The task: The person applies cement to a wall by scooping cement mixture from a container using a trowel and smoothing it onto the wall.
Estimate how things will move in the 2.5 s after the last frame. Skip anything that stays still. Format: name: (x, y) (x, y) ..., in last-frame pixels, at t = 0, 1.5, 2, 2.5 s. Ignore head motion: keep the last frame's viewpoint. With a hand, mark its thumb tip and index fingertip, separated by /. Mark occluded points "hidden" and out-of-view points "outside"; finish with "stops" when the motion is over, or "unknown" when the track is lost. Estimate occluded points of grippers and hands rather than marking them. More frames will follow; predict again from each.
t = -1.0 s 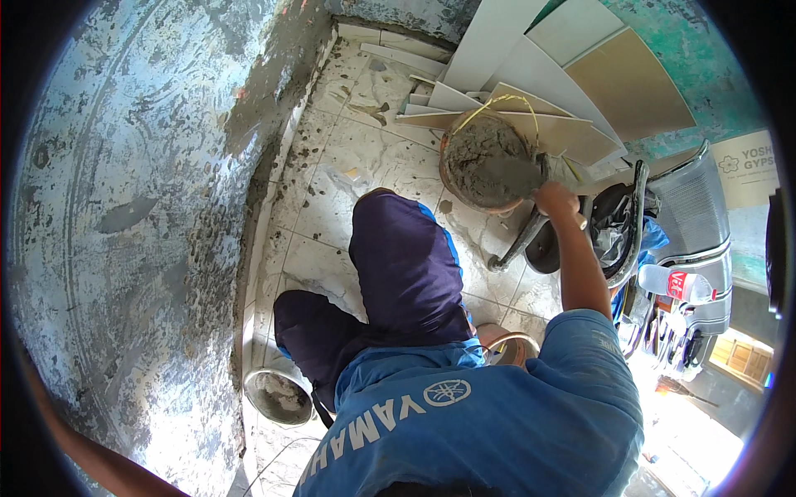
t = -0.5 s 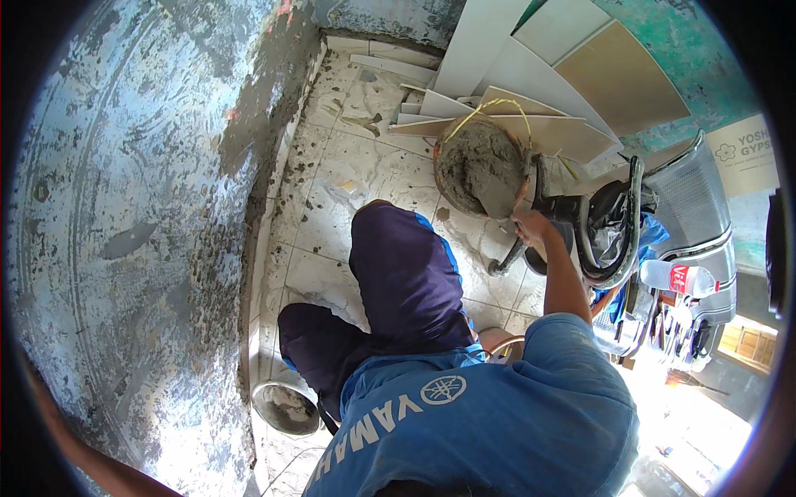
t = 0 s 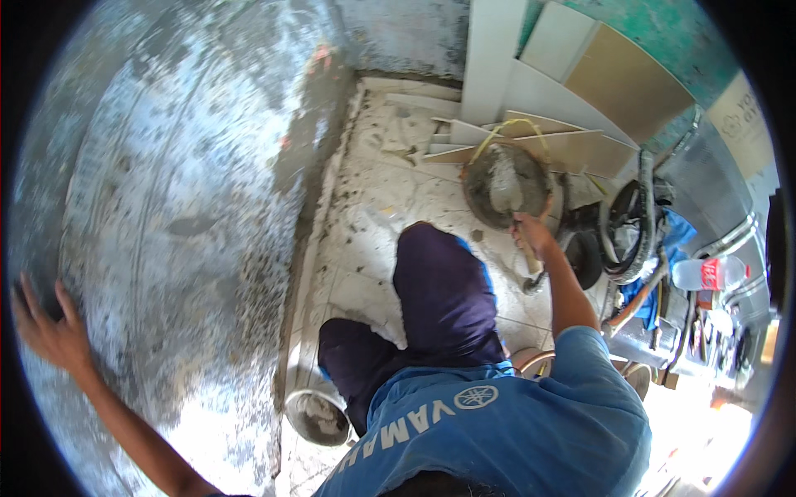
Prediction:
metal trowel with wooden handle: (509, 201) (312, 287) (320, 262) (312, 258)
right hand: (519, 215)/(517, 227) (297, 320)/(304, 317) (315, 274)/(310, 280) (305, 277)/(301, 282)

